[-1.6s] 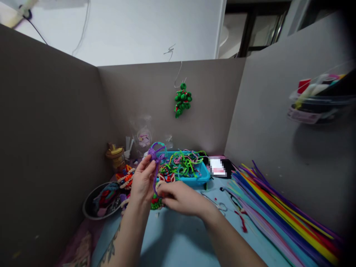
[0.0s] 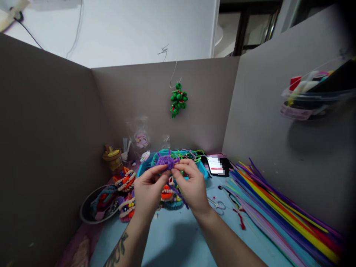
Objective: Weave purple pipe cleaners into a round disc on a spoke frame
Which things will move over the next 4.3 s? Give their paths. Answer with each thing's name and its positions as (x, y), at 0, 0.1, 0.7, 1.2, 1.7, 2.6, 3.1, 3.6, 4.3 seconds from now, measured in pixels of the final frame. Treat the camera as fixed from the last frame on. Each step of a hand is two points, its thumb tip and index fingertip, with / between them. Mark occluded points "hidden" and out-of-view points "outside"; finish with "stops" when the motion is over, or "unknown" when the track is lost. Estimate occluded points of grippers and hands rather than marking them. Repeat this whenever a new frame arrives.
purple woven pipe cleaner disc: (166, 162) (167, 162) (162, 160) (157, 158) (152, 159) (167, 162) (171, 162) (170, 163) (172, 160)
left hand: (169, 172)/(166, 168) (169, 173)/(167, 169) (164, 169)/(161, 165) (160, 167)/(157, 164) (155, 164)/(151, 162) (168, 170)/(166, 168) (171, 172)/(170, 170) (172, 173)/(171, 172) (168, 170)/(163, 159)
right hand: (174, 169)/(172, 170) (174, 169)/(172, 171) (170, 172)/(173, 173) (165, 190)/(163, 194) (176, 175)/(173, 179) (176, 169)/(176, 171) (175, 165)/(175, 170) (174, 165)/(175, 170) (178, 162)/(179, 164)

